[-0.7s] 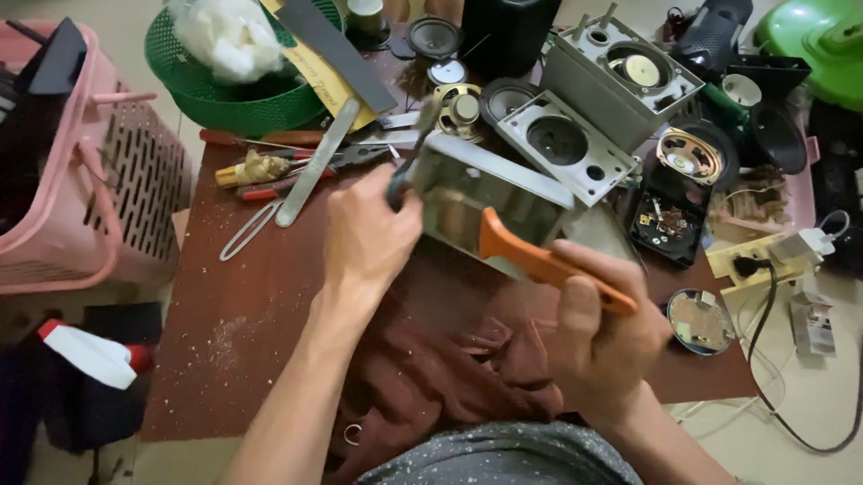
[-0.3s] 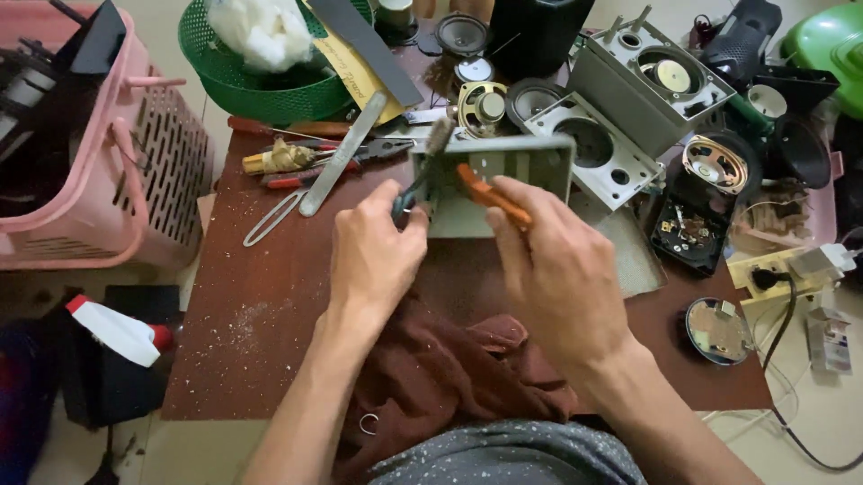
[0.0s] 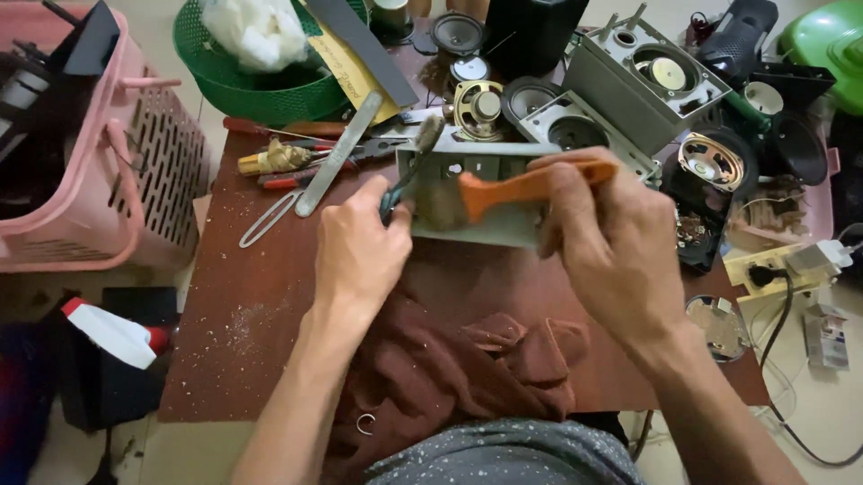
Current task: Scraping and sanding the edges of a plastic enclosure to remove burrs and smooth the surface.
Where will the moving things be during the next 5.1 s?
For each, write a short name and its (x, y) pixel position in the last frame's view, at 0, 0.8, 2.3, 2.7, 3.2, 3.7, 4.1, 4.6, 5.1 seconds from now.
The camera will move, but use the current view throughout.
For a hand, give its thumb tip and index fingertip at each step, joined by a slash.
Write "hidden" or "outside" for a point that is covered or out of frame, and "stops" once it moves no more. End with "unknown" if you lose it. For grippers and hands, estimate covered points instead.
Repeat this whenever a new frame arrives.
grey plastic speaker enclosure: (480, 193) (490, 212) (475, 213) (474, 185) (476, 195) stops
orange-handled paintbrush: (510, 190) (452, 249) (416, 258) (460, 246) (426, 224) (417, 242) (424, 282) (400, 237) (442, 238)
blue toothbrush: (402, 185) (405, 192) (361, 214) stops
left hand: (405, 204)/(405, 202) (413, 210)/(404, 225) (438, 263)/(427, 251) (482, 241)/(483, 237) (443, 225)/(443, 223) (431, 239)/(429, 233) (434, 287)/(440, 281) (415, 240)/(422, 238) (465, 232)/(467, 230)
right hand: (546, 180)/(527, 182) (457, 294)/(452, 249) (515, 260)/(586, 181) (520, 216)/(535, 159) (533, 217)/(533, 166) (523, 220)/(529, 163) (513, 225)/(524, 164) stops

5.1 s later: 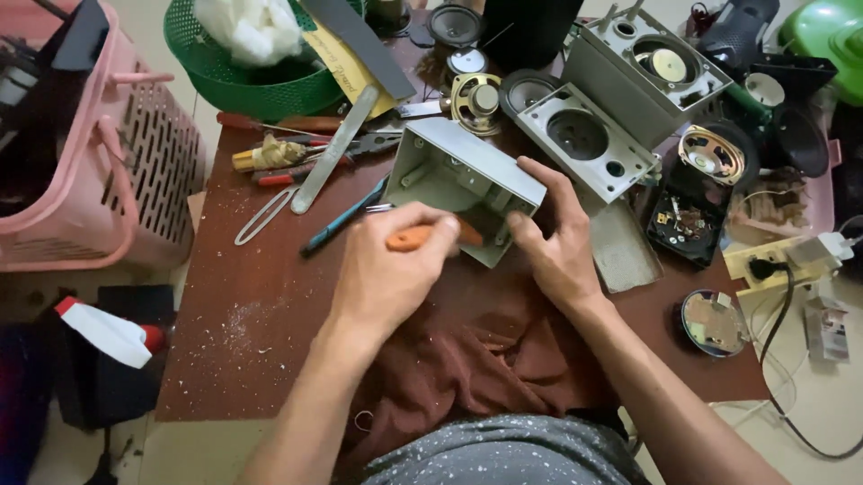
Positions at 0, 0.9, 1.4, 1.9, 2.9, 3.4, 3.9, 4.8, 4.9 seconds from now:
grey plastic speaker enclosure: (465, 187) (470, 191) (480, 164) (445, 170) (493, 159) (494, 156) (494, 156) (515, 152) (514, 152)
orange-handled paintbrush: (437, 233) (420, 226) (428, 209) (448, 232) (440, 222) (429, 230) (417, 241) (378, 244) (425, 229)
left hand: (460, 227)/(462, 225) (433, 236)/(432, 229) (448, 214)/(427, 176) (456, 239)/(467, 190) (458, 223)/(464, 213) (443, 253)/(445, 224) (430, 255)/(430, 238) (374, 241)/(379, 231) (438, 229)/(439, 216)
right hand: (509, 216)/(524, 155) (521, 210)/(524, 149) (528, 212)/(553, 175) (478, 208)/(509, 97) (468, 243)/(535, 144) (467, 236)/(544, 140) (471, 233)/(550, 142) (492, 216)/(559, 155) (507, 207)/(547, 153)

